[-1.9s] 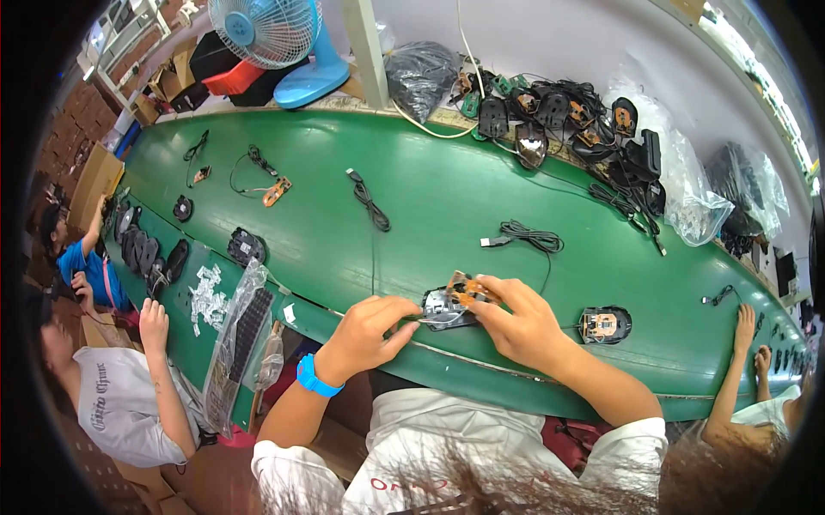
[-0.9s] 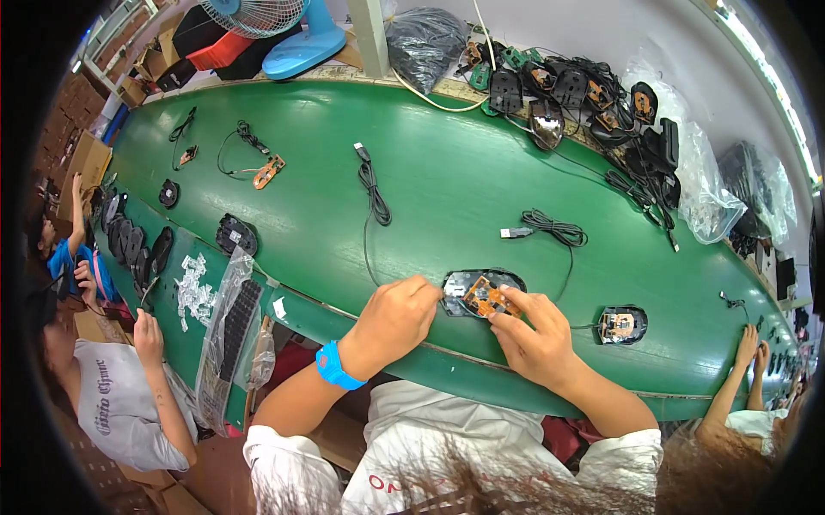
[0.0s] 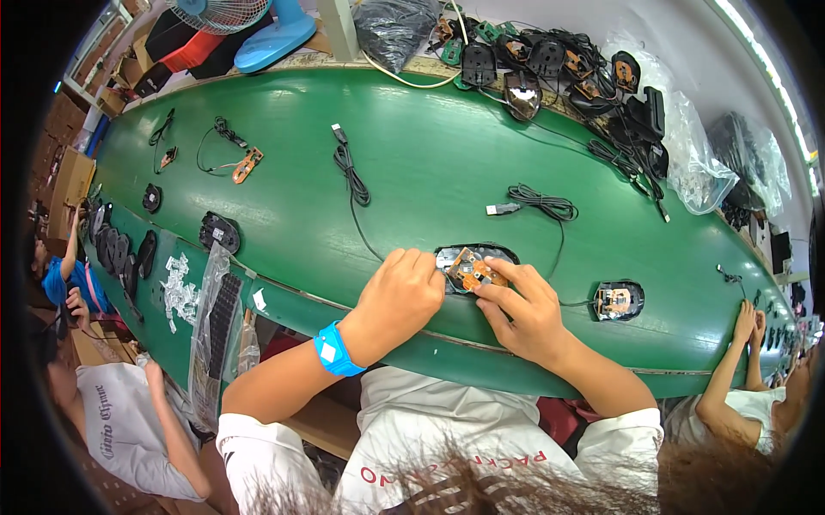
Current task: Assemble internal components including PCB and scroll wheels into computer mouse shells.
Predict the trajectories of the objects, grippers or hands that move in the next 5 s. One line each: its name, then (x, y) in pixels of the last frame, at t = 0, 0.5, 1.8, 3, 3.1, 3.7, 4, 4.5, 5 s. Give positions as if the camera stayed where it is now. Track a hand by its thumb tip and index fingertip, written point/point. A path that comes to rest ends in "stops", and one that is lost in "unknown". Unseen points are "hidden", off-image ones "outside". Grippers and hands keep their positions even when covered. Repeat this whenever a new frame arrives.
black mouse bottom shell: (474, 268) (476, 268) (486, 270) (494, 273) (495, 273) (510, 270) (509, 271) (515, 273) (516, 272)
orange circuit board with USB cable: (474, 272) (484, 263) (494, 257) (488, 273) (489, 273) (502, 271) (510, 270) stops
left hand: (425, 287)/(421, 289) (430, 284)/(436, 268) (477, 318)/(475, 283) (457, 333)/(467, 306) (457, 333)/(467, 307) (468, 312)/(501, 284) (469, 311)/(504, 284) (473, 311)/(499, 288) (478, 312)/(512, 286)
right hand: (483, 303)/(481, 290) (493, 294)/(491, 280) (521, 275)/(508, 265) (523, 296)/(499, 280) (523, 298)/(498, 281) (528, 316)/(506, 288) (537, 314)/(523, 283) stops

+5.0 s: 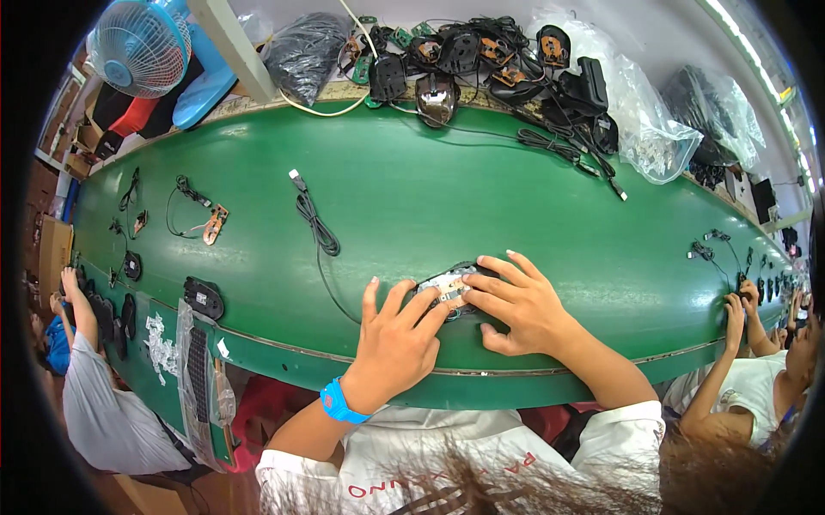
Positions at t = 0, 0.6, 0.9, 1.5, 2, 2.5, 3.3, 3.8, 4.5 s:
black mouse bottom shell: (451, 288) (458, 296) (461, 294) (483, 298) (485, 311) stops
orange circuit board with USB cable: (449, 290) (454, 299) (457, 297) (472, 303) (478, 314) stops
black mouse bottom shell: (204, 297) (204, 297) (204, 297) (204, 297) (204, 297) (204, 297) (204, 297) (204, 297) (288, 286)
left hand: (424, 334)/(453, 303) (430, 331)/(453, 305) (434, 329)/(456, 304) (446, 326)/(464, 302) (321, 312)/(341, 271) (306, 274)/(315, 235) (313, 330)/(310, 314) (257, 336)/(235, 306) (285, 309)/(258, 249)
right hand: (487, 324)/(469, 296) (490, 340)/(471, 313) (485, 339)/(472, 310) (546, 293)/(541, 274) (534, 297)/(523, 259) (600, 167)/(600, 142) (572, 139)/(581, 133) (573, 185)/(570, 153) (550, 252)/(537, 231)

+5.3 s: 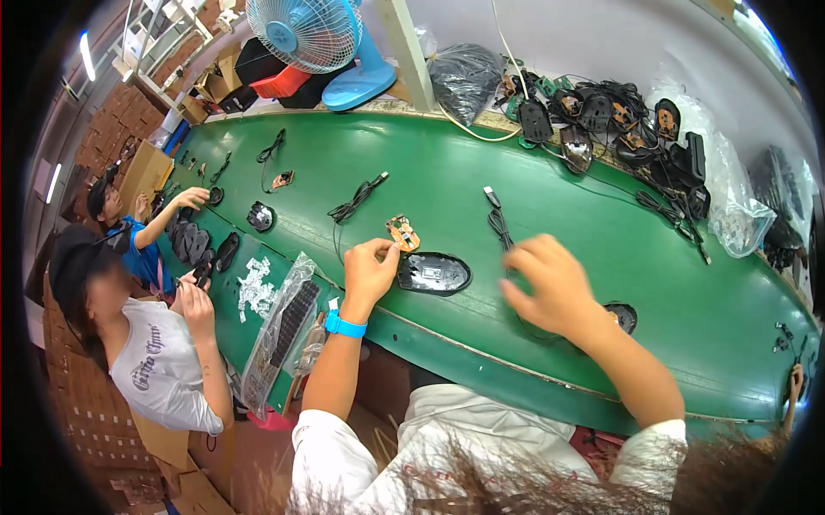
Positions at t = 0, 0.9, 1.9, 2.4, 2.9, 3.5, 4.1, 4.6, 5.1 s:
black mouse bottom shell: (433, 273) (443, 281) (479, 302) (479, 302) (479, 302) (494, 307) (497, 308) (503, 310) (508, 312)
orange circuit board with USB cable: (402, 233) (419, 243) (492, 288) (494, 293) (495, 295) (505, 313) (514, 302) (516, 304) (521, 304)
left hand: (398, 244)/(393, 244) (422, 290)/(413, 256) (440, 308)/(440, 303) (445, 308)/(444, 306) (454, 308)/(445, 309) (459, 309)/(448, 308) (468, 334)/(476, 311) (469, 316)/(475, 308) (466, 325)/(481, 311)
right hand: (509, 282)/(512, 263) (440, 269)/(439, 253) (505, 315)/(511, 307) (505, 321)/(513, 313) (507, 319)/(511, 311) (512, 336)/(517, 327) (529, 326)/(525, 314) (533, 327)/(530, 314) (536, 327)/(533, 313)

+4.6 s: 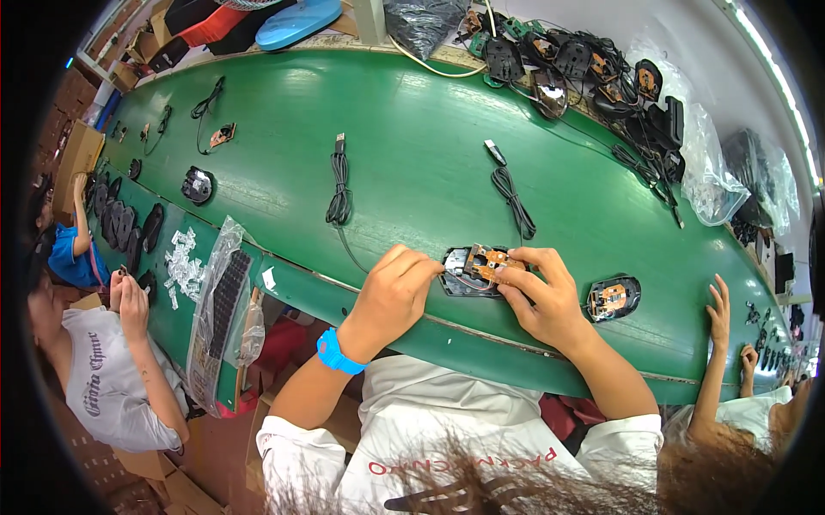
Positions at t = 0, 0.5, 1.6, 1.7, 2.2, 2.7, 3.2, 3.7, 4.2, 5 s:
black mouse bottom shell: (473, 272) (479, 274) (491, 277) (493, 277) (498, 280) (503, 279) (505, 283) (510, 282) (522, 285) (527, 287)
orange circuit board with USB cable: (489, 264) (495, 264) (506, 270) (508, 270) (513, 268) (505, 278) (501, 283) (502, 284) (522, 287) (526, 288)
left hand: (428, 278)/(436, 268) (426, 289)/(442, 271) (457, 322)/(474, 288) (460, 325)/(480, 289) (461, 326)/(483, 292) (465, 329)/(486, 298) (453, 330)/(478, 304) (453, 333)/(483, 305) (466, 318)/(499, 299) (470, 317)/(502, 300)
right hand: (504, 287)/(502, 274) (507, 288)/(505, 273) (518, 290)/(516, 265) (519, 291)/(519, 267) (521, 293)/(522, 278) (520, 302)/(507, 291) (526, 311)/(500, 293) (528, 323)/(506, 297) (540, 325)/(527, 295) (545, 338)/(527, 306)

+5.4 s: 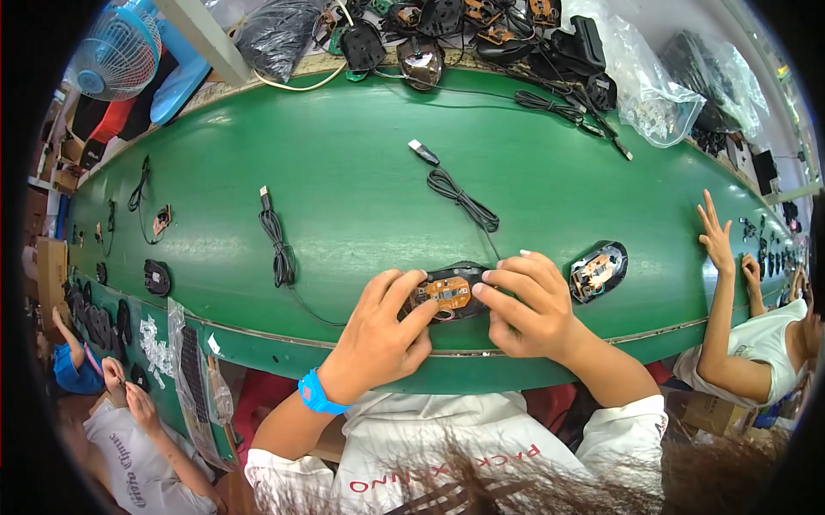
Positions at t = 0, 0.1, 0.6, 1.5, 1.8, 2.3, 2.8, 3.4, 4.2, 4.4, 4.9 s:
black mouse bottom shell: (450, 292) (461, 300) (435, 348) (435, 443) stops
orange circuit board with USB cable: (446, 294) (454, 301) (427, 351) (425, 447) stops
black mouse bottom shell: (157, 277) (157, 277) (157, 277) (157, 277) (157, 277) (157, 277) (157, 277) (227, 265) (260, 247) (260, 247) (270, 267)
small circuit board with scroll wheel and cable: (162, 220) (162, 220) (162, 220) (162, 220) (162, 220) (162, 220) (162, 220) (162, 220) (203, 246) (213, 271) (216, 299)
left hand: (419, 329)/(435, 303) (420, 328)/(439, 303) (408, 313)/(431, 284) (283, 296)/(281, 282) (288, 286)/(286, 274) (297, 291)/(293, 282) (231, 284)/(209, 266) (301, 249)/(271, 219) (210, 255)/(206, 257) (223, 277)/(223, 281) (227, 296)/(226, 298)
right hand: (497, 310)/(477, 293) (505, 303)/(486, 287) (543, 271)/(531, 253) (487, 383)/(464, 379) (474, 381)/(449, 377) (480, 395)/(451, 388) (489, 397)/(475, 392) (485, 395)/(486, 392) (442, 384)/(434, 378) (302, 284)/(279, 256) (302, 273)/(260, 232)

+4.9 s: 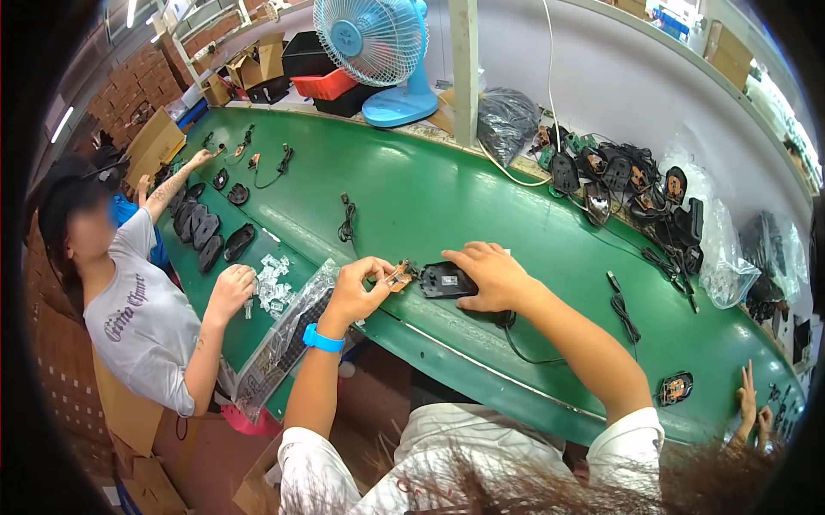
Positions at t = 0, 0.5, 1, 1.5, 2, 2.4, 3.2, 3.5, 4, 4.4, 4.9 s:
black mouse bottom shell: (447, 279) (455, 286) (492, 291) (492, 291) (492, 291) (492, 291) (492, 291) (492, 291) (498, 300) stops
small circuit board with scroll wheel and cable: (401, 276) (426, 290) (492, 287) (480, 295) (477, 262) (487, 259) (513, 268) (517, 261) (506, 278) stops
left hand: (385, 279)/(382, 280) (401, 285)/(398, 285) (431, 291)/(432, 277) (458, 303)/(467, 283) (449, 280)/(457, 264) (451, 298)/(464, 283) (444, 290)/(442, 285) (450, 294)/(448, 288) (447, 303)/(447, 298) (452, 304)/(444, 303) (453, 305)/(441, 305)
right hand: (461, 297)/(446, 250) (440, 302)/(434, 280) (502, 296)/(495, 279) (488, 300)/(472, 272) (468, 269)/(469, 258) (471, 272)/(477, 273) (513, 287)/(510, 274) (518, 287)/(518, 273) (508, 306)/(506, 294) stops

